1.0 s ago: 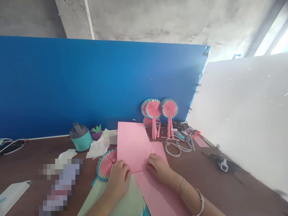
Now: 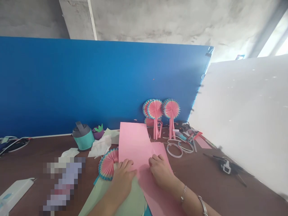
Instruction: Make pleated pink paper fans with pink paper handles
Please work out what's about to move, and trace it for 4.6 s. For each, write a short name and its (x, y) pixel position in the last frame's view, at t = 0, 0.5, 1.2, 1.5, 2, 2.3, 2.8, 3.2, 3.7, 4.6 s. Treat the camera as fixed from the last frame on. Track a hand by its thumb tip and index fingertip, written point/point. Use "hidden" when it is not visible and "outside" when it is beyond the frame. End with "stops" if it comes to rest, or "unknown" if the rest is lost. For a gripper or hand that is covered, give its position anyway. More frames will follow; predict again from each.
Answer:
left hand: (129, 173)/(137, 174) (120, 179)/(123, 184) (125, 174)/(130, 177) (125, 175)/(129, 177) (127, 169)/(130, 173) (126, 169)/(129, 172) (126, 174)/(130, 177) (124, 173)/(130, 175) (126, 168)/(130, 172) (122, 174)/(127, 177)
right hand: (154, 171)/(153, 175) (160, 171)/(158, 173) (156, 168)/(155, 171) (155, 166)/(153, 168) (154, 163)/(156, 167) (155, 164)/(153, 164) (154, 169)/(153, 172) (154, 166)/(152, 169) (152, 163)/(149, 165) (155, 167)/(152, 170)

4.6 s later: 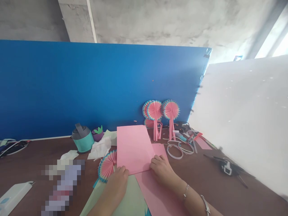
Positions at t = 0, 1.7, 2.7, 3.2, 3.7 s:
right hand: (156, 169)/(152, 172) (166, 172)/(159, 172) (154, 169)/(152, 172) (151, 163)/(148, 167) (147, 175)/(144, 174)

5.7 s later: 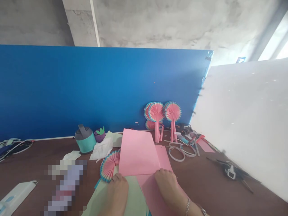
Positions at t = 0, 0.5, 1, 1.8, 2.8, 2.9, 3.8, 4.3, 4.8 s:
pink paper sheet with folded edge: (139, 153) (140, 151) (138, 149) (140, 135) (112, 129) (112, 129) (128, 141) (114, 138) (121, 143)
black-handled scissors: hidden hidden hidden hidden (140, 148) (142, 146) (143, 158) (145, 167) (138, 167)

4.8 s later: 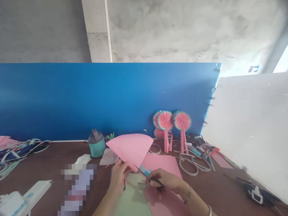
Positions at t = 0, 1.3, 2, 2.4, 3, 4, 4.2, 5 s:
left hand: (130, 161)/(130, 159) (131, 161)/(130, 160) (131, 161)/(130, 161) (130, 160)/(129, 160) (130, 160)/(129, 164) stops

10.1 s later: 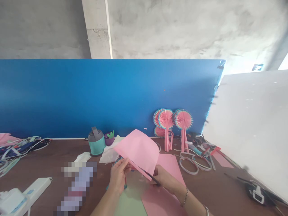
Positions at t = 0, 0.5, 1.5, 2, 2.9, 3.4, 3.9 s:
left hand: (129, 158)/(129, 162) (125, 156)/(125, 159) stops
right hand: (144, 183)/(145, 181) (144, 182)/(147, 180) (149, 182)/(147, 181) (157, 180)/(151, 181) (148, 186)/(150, 184) stops

